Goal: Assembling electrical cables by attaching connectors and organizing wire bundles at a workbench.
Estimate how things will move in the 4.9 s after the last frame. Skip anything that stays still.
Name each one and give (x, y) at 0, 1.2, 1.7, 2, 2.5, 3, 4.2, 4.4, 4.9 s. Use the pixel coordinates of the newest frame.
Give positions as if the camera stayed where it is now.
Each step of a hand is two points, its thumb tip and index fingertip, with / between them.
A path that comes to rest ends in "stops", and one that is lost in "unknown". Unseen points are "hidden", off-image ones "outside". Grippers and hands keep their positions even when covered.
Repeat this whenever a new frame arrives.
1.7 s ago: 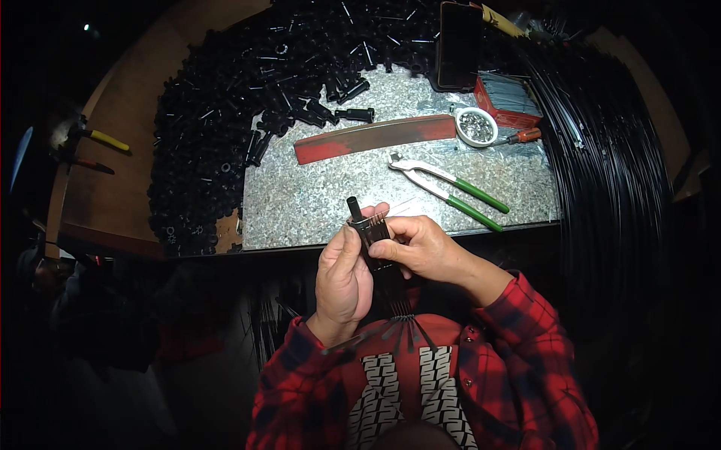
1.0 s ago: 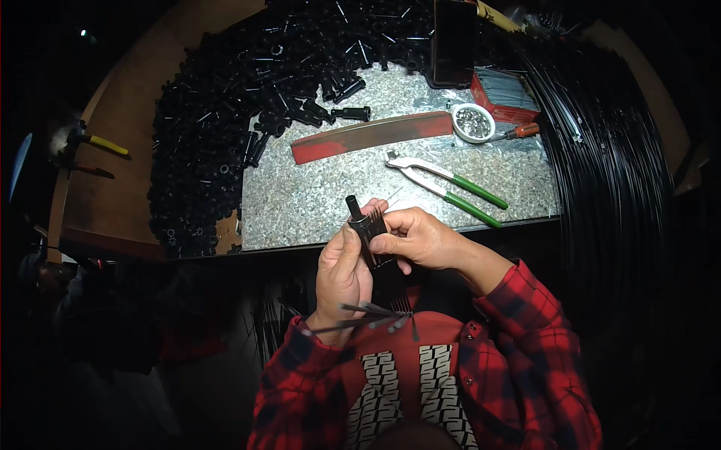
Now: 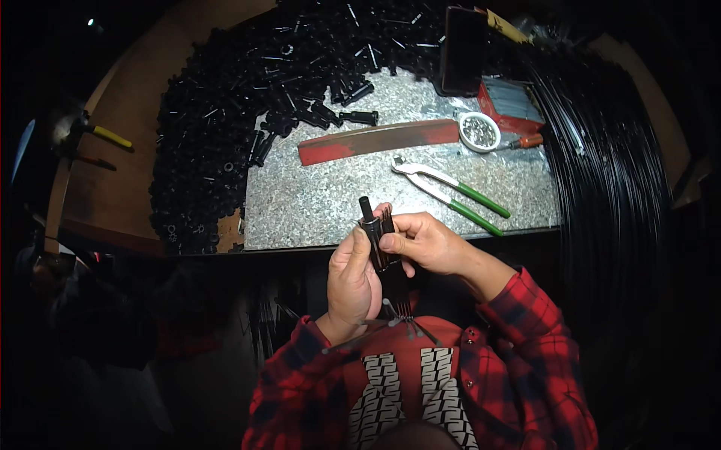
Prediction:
bundle of black ribs wired to a hub: (386, 264) (375, 248) (390, 265) (391, 264) (391, 259) (384, 257) (361, 276) stops
black plastic tubular connector: (359, 117) (361, 96) (353, 195) (350, 200) (331, 208) (355, 192) (330, 201) (327, 206) (332, 200)
left hand: (356, 228)/(386, 208) (358, 222)/(386, 199) (376, 231)/(406, 209) (378, 235)/(412, 228) (376, 230)/(406, 214) (363, 224)/(389, 208) (335, 239)/(355, 212) stops
right hand: (378, 237)/(385, 253) (374, 107)/(361, 81) (370, 194)/(360, 162) (372, 192)/(371, 167) (368, 198)/(359, 176) (388, 239)/(374, 200) (359, 245)/(367, 259) (356, 243)/(360, 258) (354, 244)/(365, 262)

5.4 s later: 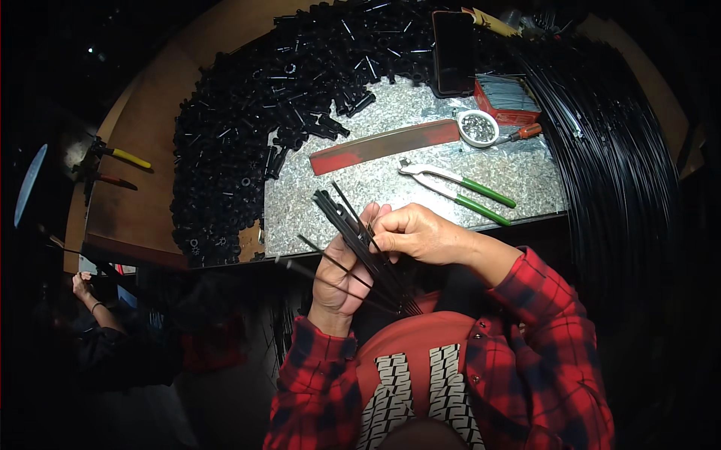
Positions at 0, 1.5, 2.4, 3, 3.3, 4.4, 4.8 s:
bundle of black ribs wired to a hub: (373, 264) (282, 263) (287, 264) (279, 266) (276, 266) (278, 279) (278, 282)
black plastic tubular connector: (344, 216) (265, 231) (267, 233) (264, 236) (259, 235) (247, 256) (249, 260)
left hand: (350, 239)/(368, 208) (285, 254)/(275, 237) (294, 255)/(280, 230) (286, 259)/(279, 236) (281, 259)/(272, 235) (287, 261)/(270, 252) (290, 264)/(273, 256)
right hand: (370, 240)/(379, 254) (303, 262)/(326, 259) (305, 255)/(327, 259) (299, 265)/(324, 266) (298, 265)/(320, 266) (300, 274)/(313, 270) (298, 277)/(313, 269)

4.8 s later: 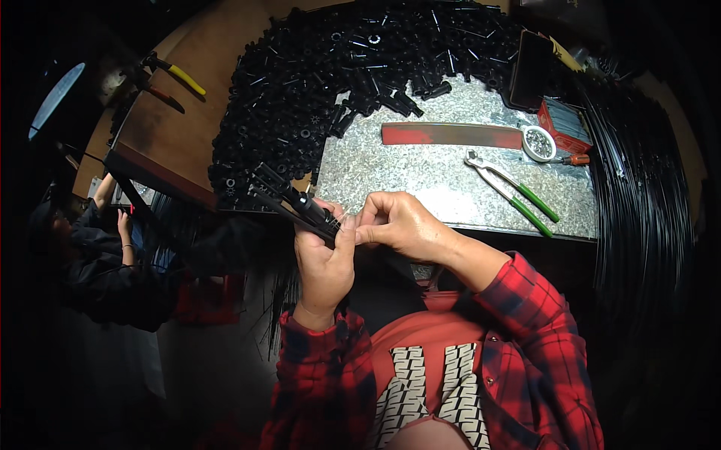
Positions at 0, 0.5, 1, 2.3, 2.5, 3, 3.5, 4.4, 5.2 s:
bundle of black ribs wired to a hub: (329, 236) (348, 225) (358, 229) (386, 242) (381, 234) (377, 227) (381, 225) (370, 218) (397, 229)
black plastic tubular connector: (305, 206) (322, 194) (331, 200) (381, 226) (375, 217) (377, 206) (383, 202) (368, 196) (399, 208)
green-handled pincers: (508, 188) (500, 182) (523, 191) (455, 277) (455, 272) (447, 254) (455, 259) (452, 241) (468, 244)
left hand: (349, 220)/(333, 207) (368, 213)/(356, 199) (381, 217)/(372, 218) (414, 281)/(418, 231) (425, 256)/(411, 228) (421, 256)/(409, 222) (420, 255)/(415, 220) (420, 243)/(390, 200) (443, 253)/(404, 213)
right hand: (352, 235)/(367, 232) (488, 206)/(502, 189) (526, 208)/(541, 205) (467, 313)/(467, 304) (469, 311)/(466, 280) (469, 288)/(476, 243) (474, 303)/(471, 289) (469, 268)/(484, 257) (507, 255)/(503, 224)

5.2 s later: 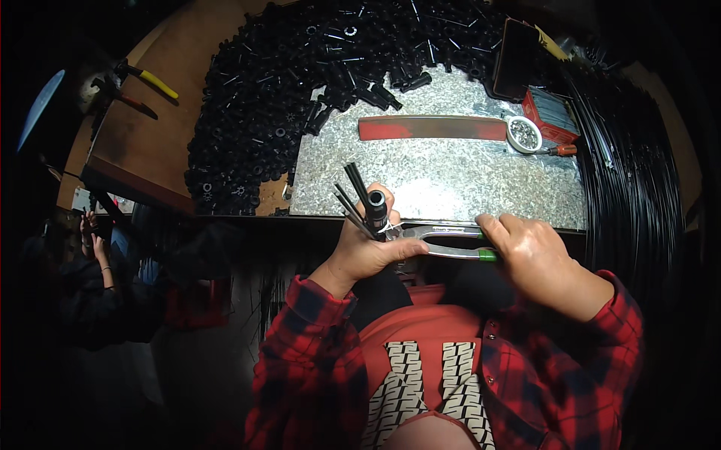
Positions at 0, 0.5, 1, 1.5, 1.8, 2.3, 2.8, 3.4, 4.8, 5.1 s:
bundle of black ribs wired to a hub: (375, 231) (341, 227) (358, 230) (361, 238) (363, 235) (359, 234) (363, 284) (360, 226) (378, 228) (369, 234)
black plastic tubular connector: (376, 208) (334, 203) (356, 209) (357, 218) (360, 213) (356, 214) (376, 270) (370, 209) (382, 203) (372, 216)
green-handled pincers: (451, 242) (453, 222) (452, 226) (463, 213) (460, 218) (455, 233) (459, 297) (454, 248) (455, 227) (511, 129)
left hand: (425, 253)/(382, 213) (367, 242)/(357, 214) (379, 248)/(374, 220) (386, 261)/(375, 235) (396, 253)/(382, 231) (390, 251)/(375, 226) (403, 314)/(415, 255) (395, 263)/(406, 214) (415, 242)/(409, 200) (412, 245)/(395, 203)
right hand: (492, 252)/(487, 220) (498, 226)/(505, 216) (499, 228)/(507, 222) (515, 204)/(519, 196) (515, 208)/(518, 203) (508, 245)/(514, 234) (493, 349)/(479, 328) (485, 278)/(495, 231) (472, 239)/(483, 229) (531, 149)/(532, 148)

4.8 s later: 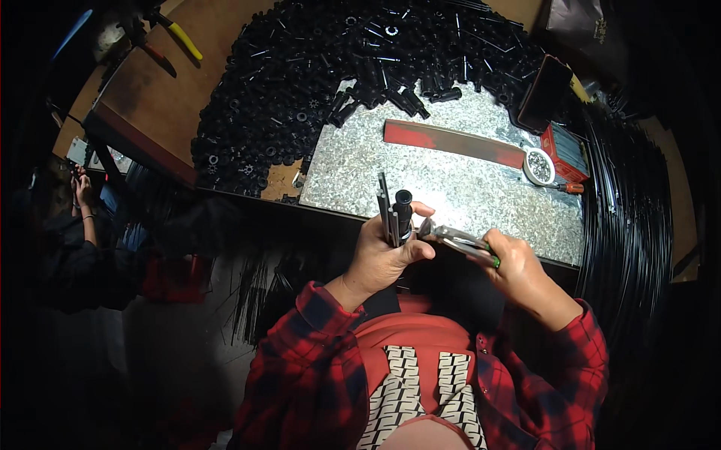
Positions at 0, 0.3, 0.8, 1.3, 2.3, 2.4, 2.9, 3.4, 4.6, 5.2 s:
bundle of black ribs wired to a hub: (395, 233) (384, 238) (367, 256) (371, 252) (404, 268) (400, 259) (396, 258) (382, 248) (369, 259) (371, 264)
black plastic tubular connector: (403, 209) (390, 220) (379, 251) (382, 249) (415, 255) (409, 243) (405, 239) (388, 235) (373, 246) (375, 251)
green-handled pincers: (463, 244) (531, 160) (510, 148) (523, 132) (488, 194) (485, 206) (473, 222) (472, 222) (443, 245) (404, 300)
left hand: (433, 254)/(428, 211) (426, 255)/(412, 211) (428, 285)/(412, 224) (426, 280)/(410, 217) (446, 290)/(433, 220) (440, 284)/(424, 209) (429, 283)/(419, 208) (422, 283)/(409, 197) (400, 293)/(403, 208) (407, 290)/(417, 237)
right hand: (478, 258)/(490, 250) (546, 183)/(547, 182) (531, 164)/(533, 165) (542, 163)/(541, 157) (449, 236)/(448, 236) (438, 248)/(437, 246) (422, 255)/(421, 255) (414, 255)/(412, 251) (398, 266)/(399, 258) (401, 276)/(404, 267)

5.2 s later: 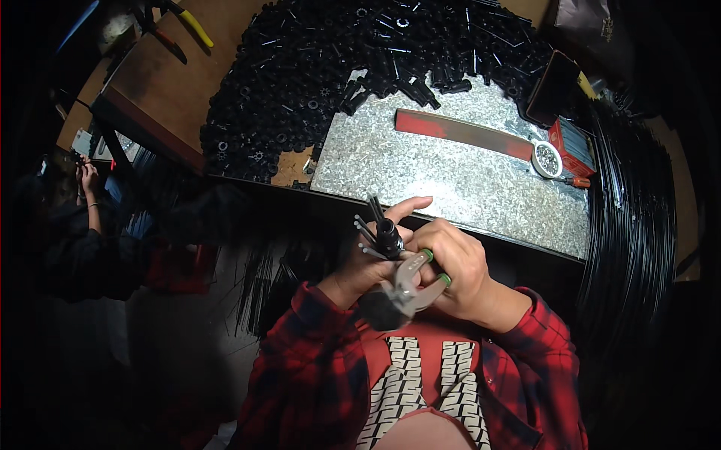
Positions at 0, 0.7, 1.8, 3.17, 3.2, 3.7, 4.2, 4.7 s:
bundle of black ribs wired to a hub: (383, 247) (332, 223) (376, 230) (369, 230) (368, 230) (374, 232) stops
black plastic tubular connector: (388, 235) (329, 206) (375, 207) (367, 210) (366, 210) (372, 213) (379, 211) (378, 210)
green-handled pincers: (417, 283) (442, 243) (450, 243) (453, 244) (454, 244) (453, 248) (446, 249) (446, 247)
left hand: (420, 273)/(428, 222) (363, 255)/(392, 193) (410, 265)/(426, 210) (416, 261)/(410, 206) (412, 261)/(407, 207) (417, 265)/(413, 211) (424, 265)/(414, 212) (424, 261)/(412, 213)
right hand: (414, 260)/(417, 250) (488, 256)/(462, 216) (489, 251)/(465, 217) (491, 254)/(469, 215) (492, 254)/(471, 215) (493, 257)/(470, 222) (480, 265)/(462, 221) (480, 267)/(463, 221)

